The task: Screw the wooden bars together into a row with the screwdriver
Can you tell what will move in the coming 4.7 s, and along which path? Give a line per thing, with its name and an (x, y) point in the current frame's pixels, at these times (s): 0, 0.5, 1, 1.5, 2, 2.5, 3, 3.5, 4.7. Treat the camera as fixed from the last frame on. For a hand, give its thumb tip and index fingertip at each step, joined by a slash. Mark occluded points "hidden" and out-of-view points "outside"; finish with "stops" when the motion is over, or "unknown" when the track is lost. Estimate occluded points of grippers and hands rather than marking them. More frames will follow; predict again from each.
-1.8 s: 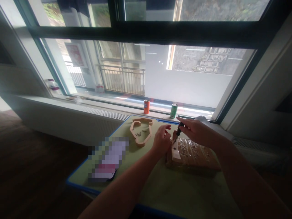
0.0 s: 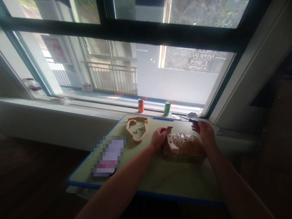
black-handled screwdriver: (192, 121) (190, 122) (187, 125) (187, 125) (185, 127) (185, 127) (171, 125) (166, 126) (166, 127)
curved wooden bar: (171, 141) (165, 140) (165, 140) (165, 140) (164, 141) (164, 143) (163, 142) (162, 143) (163, 144)
left hand: (166, 132)/(167, 130) (152, 126)/(152, 124) (143, 129)/(143, 131) (145, 124)/(145, 124) (164, 138)/(165, 137) (164, 143)/(165, 140) stops
right hand: (199, 122)/(198, 121) (197, 125)/(197, 125) (194, 127)/(194, 126) (194, 127)/(194, 126) (193, 127)/(192, 126) (193, 128)/(192, 126) (174, 118)/(174, 121) (166, 119)/(169, 122) (162, 118)/(169, 122)

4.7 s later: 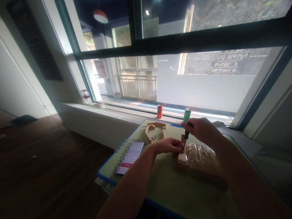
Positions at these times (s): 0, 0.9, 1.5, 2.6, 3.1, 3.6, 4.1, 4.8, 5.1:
left hand: (183, 153)/(184, 150) (187, 140)/(187, 138) (186, 139)/(187, 135) (187, 142)/(188, 137) (186, 139)/(188, 138) (185, 140)/(188, 138) (186, 140)/(187, 138) (187, 142)/(190, 137) (187, 142)/(190, 138)
right hand: (183, 125)/(190, 130) (184, 125)/(184, 125) (187, 127)/(183, 126) (186, 128)/(193, 131) (183, 127)/(182, 124) (185, 131)/(186, 123) (190, 134)/(187, 129) (189, 136)/(189, 131) (190, 136)/(189, 129)

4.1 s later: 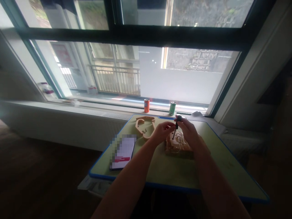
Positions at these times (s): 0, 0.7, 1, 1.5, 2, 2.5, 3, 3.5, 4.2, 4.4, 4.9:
right hand: (179, 122)/(175, 118) (178, 123)/(177, 120) (178, 123)/(177, 118) (178, 123)/(176, 119) (178, 123)/(175, 120) (179, 122)/(175, 120) (176, 124)/(176, 120) (178, 123)/(175, 119) (177, 124)/(177, 123) (177, 124)/(175, 120) (173, 125)/(174, 123)

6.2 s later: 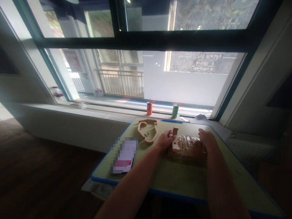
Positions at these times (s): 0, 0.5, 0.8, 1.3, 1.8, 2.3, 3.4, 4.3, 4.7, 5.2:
black-handled screwdriver: (187, 133) (192, 135) (193, 135) (195, 131) (192, 131) (189, 132) (183, 139) (188, 131) (188, 132) (190, 129)
curved wooden bar: (175, 142) (167, 139) (167, 139) (167, 139) (167, 139) (167, 139) (167, 140) stops
curved wooden bar: (154, 137) (154, 137) (154, 126) (157, 123) (179, 127) (179, 131) (177, 142) stops
left hand: (174, 135)/(173, 131) (167, 132)/(169, 131) (159, 130)/(158, 126) (157, 128)/(157, 128) (174, 133)/(177, 131) (167, 129)/(170, 125) (167, 131)/(170, 128) (152, 135)/(156, 138) (152, 132)/(155, 134) (149, 132)/(152, 134)
right hand: (198, 128)/(196, 134) (191, 132)/(191, 137) (192, 129)/(192, 137) (190, 129)/(192, 135) (188, 126)/(182, 132) (183, 137)/(179, 130) (177, 139)/(175, 138) (184, 131)/(183, 131) (183, 132)/(183, 132) (186, 129)/(186, 130)

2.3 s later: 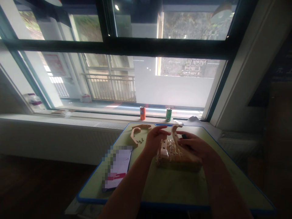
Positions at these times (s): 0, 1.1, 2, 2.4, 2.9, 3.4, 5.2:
black-handled screwdriver: (184, 136) (179, 144) (184, 136) (183, 136) (186, 133) (191, 132) (188, 134)
curved wooden bar: (176, 137) (174, 148) stops
left hand: (163, 135)/(166, 130) (163, 137)/(165, 133) (147, 142)/(151, 144) (147, 139)/(150, 141) (144, 138)/(147, 141) (144, 136)/(146, 136) (148, 120)/(146, 121)
right hand: (179, 142)/(175, 135) (173, 145)/(172, 143) (179, 135)/(179, 136) (178, 136)/(178, 137) (181, 133)/(181, 134) (185, 131)/(185, 133) (183, 132)/(182, 134)

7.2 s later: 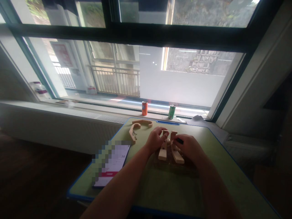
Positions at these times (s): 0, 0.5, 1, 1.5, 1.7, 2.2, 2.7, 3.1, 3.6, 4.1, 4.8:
left hand: (167, 133)/(168, 131) (165, 130)/(165, 134) (171, 142)/(170, 147) (169, 146)/(173, 143) (171, 146)/(174, 143) (169, 142)/(173, 140) (168, 141)/(173, 138) (170, 145)/(173, 142) stops
right hand: (177, 142)/(173, 141) (176, 142)/(173, 142) (175, 142)/(173, 142) (175, 143)/(173, 142) (176, 143)/(174, 142) (181, 143)/(179, 143) (175, 143)/(173, 142) (174, 144)/(171, 143) (175, 145)/(173, 144) (175, 143)/(173, 142) (175, 143)/(172, 145)

